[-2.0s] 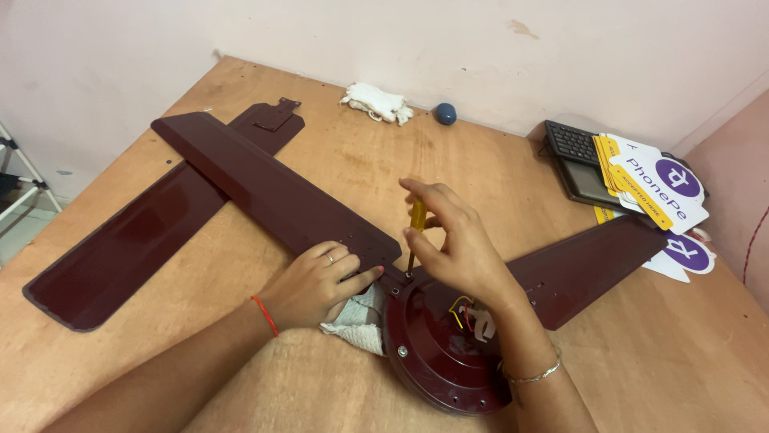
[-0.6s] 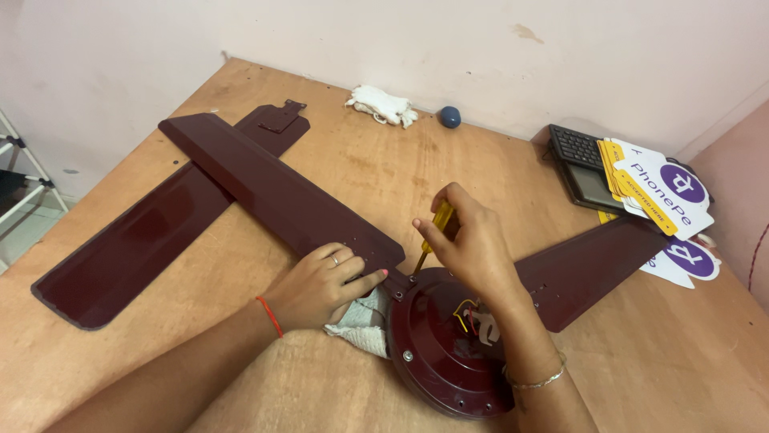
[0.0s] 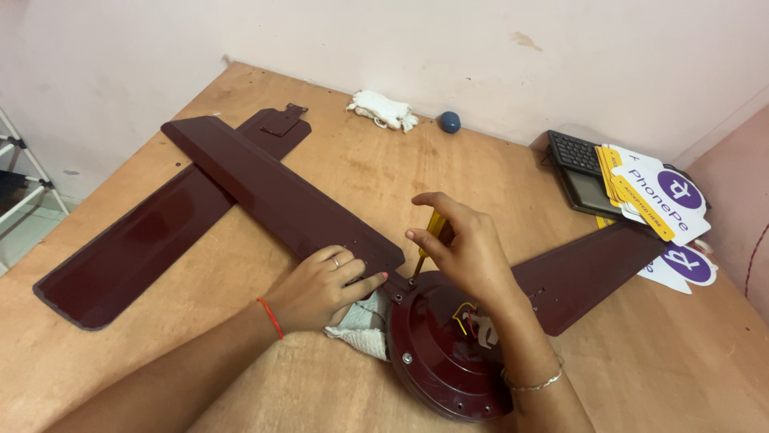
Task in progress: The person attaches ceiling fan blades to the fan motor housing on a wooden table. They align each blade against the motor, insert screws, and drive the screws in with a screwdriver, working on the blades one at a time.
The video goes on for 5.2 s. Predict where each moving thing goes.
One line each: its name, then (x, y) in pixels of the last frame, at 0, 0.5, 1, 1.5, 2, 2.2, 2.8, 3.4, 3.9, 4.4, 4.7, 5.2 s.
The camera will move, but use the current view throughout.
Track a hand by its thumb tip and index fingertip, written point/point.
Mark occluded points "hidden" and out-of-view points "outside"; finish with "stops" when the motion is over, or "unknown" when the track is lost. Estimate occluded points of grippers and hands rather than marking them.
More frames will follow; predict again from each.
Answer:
right hand: (411, 233)/(419, 205) (424, 230)/(432, 214) (431, 236)/(426, 214) (414, 237)/(424, 220) (419, 240)/(416, 190) (425, 232)/(412, 197) (416, 229)/(418, 196) (422, 234)/(418, 221) (415, 229)/(435, 223) (422, 229)/(417, 205) (427, 242)/(407, 215) (417, 234)/(425, 215)

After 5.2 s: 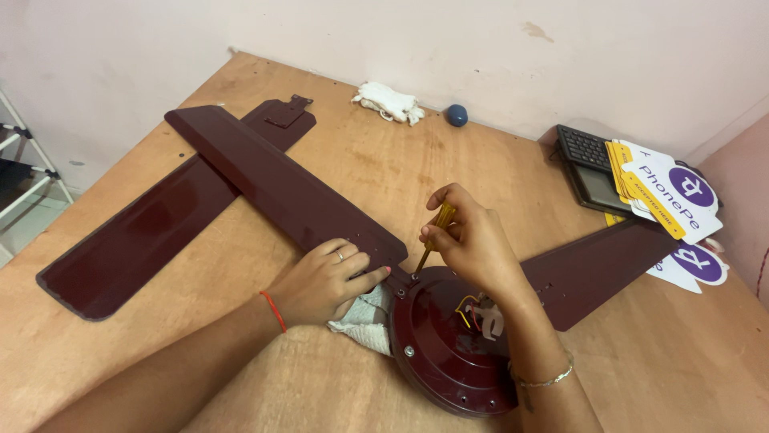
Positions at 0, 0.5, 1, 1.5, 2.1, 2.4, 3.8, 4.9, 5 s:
yellow screwdriver: (436, 232) (432, 231) (434, 231) (430, 232) (428, 233) (435, 230) (456, 258) (481, 363) (480, 363)
maroon fan blade: (286, 192) (284, 191) (286, 192) (287, 191) (286, 191) (287, 191) (286, 202) (252, 224) (262, 218)
left hand: (356, 284)/(386, 270) (357, 283)/(386, 269) (359, 285)/(386, 269) (357, 284)/(386, 270) (358, 284)/(386, 270) (355, 300)/(383, 271) (363, 291)/(383, 272) (374, 305)/(379, 288) (366, 303)/(383, 279)
right hand: (424, 229)/(432, 209) (434, 234)/(415, 185) (424, 225)/(422, 200) (416, 228)/(426, 184) (413, 231)/(420, 226) (417, 219)/(438, 215) (451, 232)/(446, 203) (422, 346)/(424, 338) (423, 348)/(423, 338)

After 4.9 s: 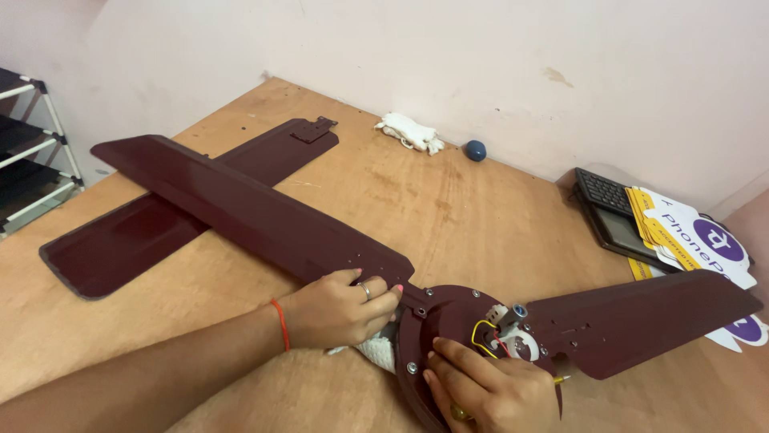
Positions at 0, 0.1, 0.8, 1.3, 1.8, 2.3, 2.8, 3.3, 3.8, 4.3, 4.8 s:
yellow screwdriver: (505, 396) (504, 396) (512, 404) (505, 404) (505, 404) (506, 401) (504, 401) (504, 398) (518, 327) (462, 246) (448, 245)
maroon fan blade: (258, 216) (270, 212) (293, 202) (293, 207) stops
left hand: (380, 321)/(388, 302) (371, 318)/(392, 293) (365, 313)/(389, 286) (370, 313)/(393, 286) (367, 309)/(393, 282) (388, 292)/(418, 268) (406, 293)/(427, 288) (408, 308)/(420, 302) (408, 309)/(419, 302) (409, 308)/(412, 290) (407, 307)/(411, 302)
right hand: (434, 371)/(437, 360) (435, 373)/(436, 360) (443, 377)/(442, 366) (435, 376)/(439, 367) (433, 374)/(437, 365) (433, 373)/(438, 368) (432, 373)/(438, 369) (433, 371)/(440, 365) (518, 336)/(514, 290) (451, 245)/(450, 212) (456, 244)/(455, 200)

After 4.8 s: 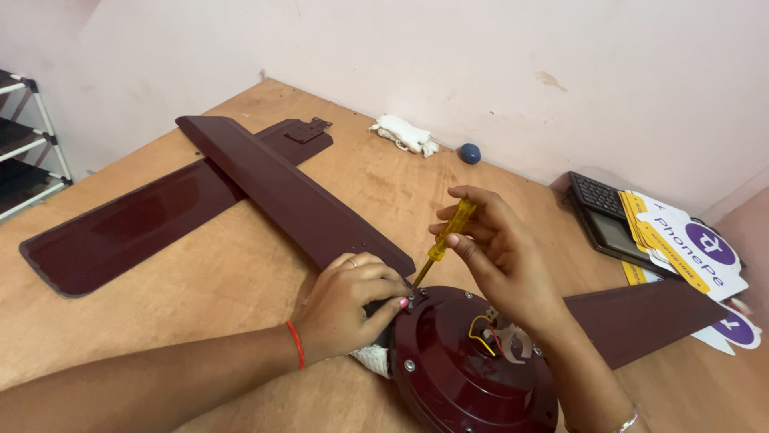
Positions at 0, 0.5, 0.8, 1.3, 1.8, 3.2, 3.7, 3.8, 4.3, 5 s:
right hand: (451, 240)/(450, 195) (451, 243)/(447, 198) (448, 241)/(448, 202) (450, 242)/(449, 202) (447, 242)/(449, 202) (436, 245)/(436, 207) (438, 236)/(436, 203) (437, 237)/(441, 207) (437, 241)/(433, 199) (435, 243)/(442, 209)

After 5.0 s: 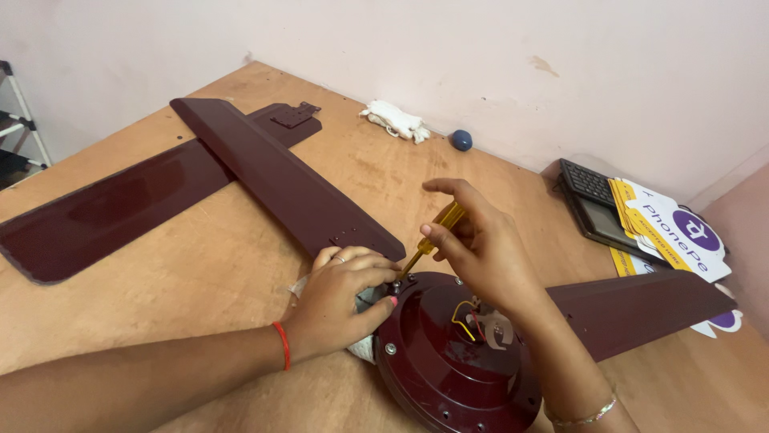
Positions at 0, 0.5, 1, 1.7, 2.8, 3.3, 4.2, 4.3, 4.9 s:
right hand: (424, 230)/(432, 196) (437, 232)/(434, 172) (424, 231)/(420, 196) (433, 230)/(421, 179) (418, 237)/(423, 193) (434, 234)/(421, 184) (421, 234)/(434, 209) (418, 234)/(425, 204) (423, 240)/(426, 197)

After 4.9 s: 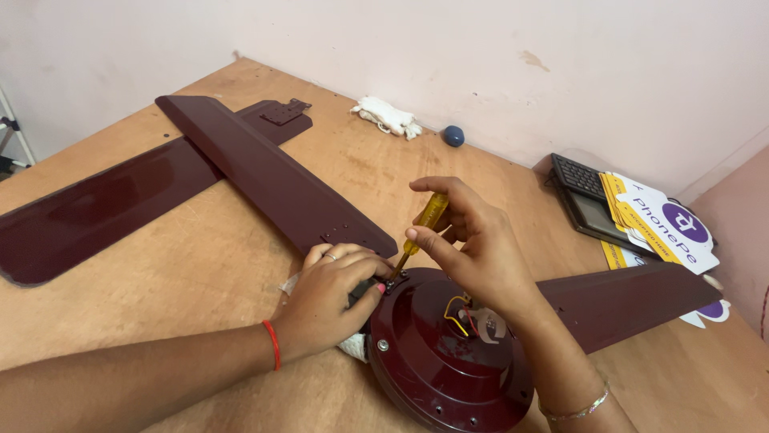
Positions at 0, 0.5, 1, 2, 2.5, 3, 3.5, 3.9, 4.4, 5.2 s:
right hand: (415, 235)/(417, 192) (414, 231)/(408, 187) (419, 225)/(414, 178) (425, 226)/(417, 193) (423, 226)/(413, 189) (426, 229)/(413, 188) (428, 231)/(415, 187) (431, 224)/(414, 184) stops

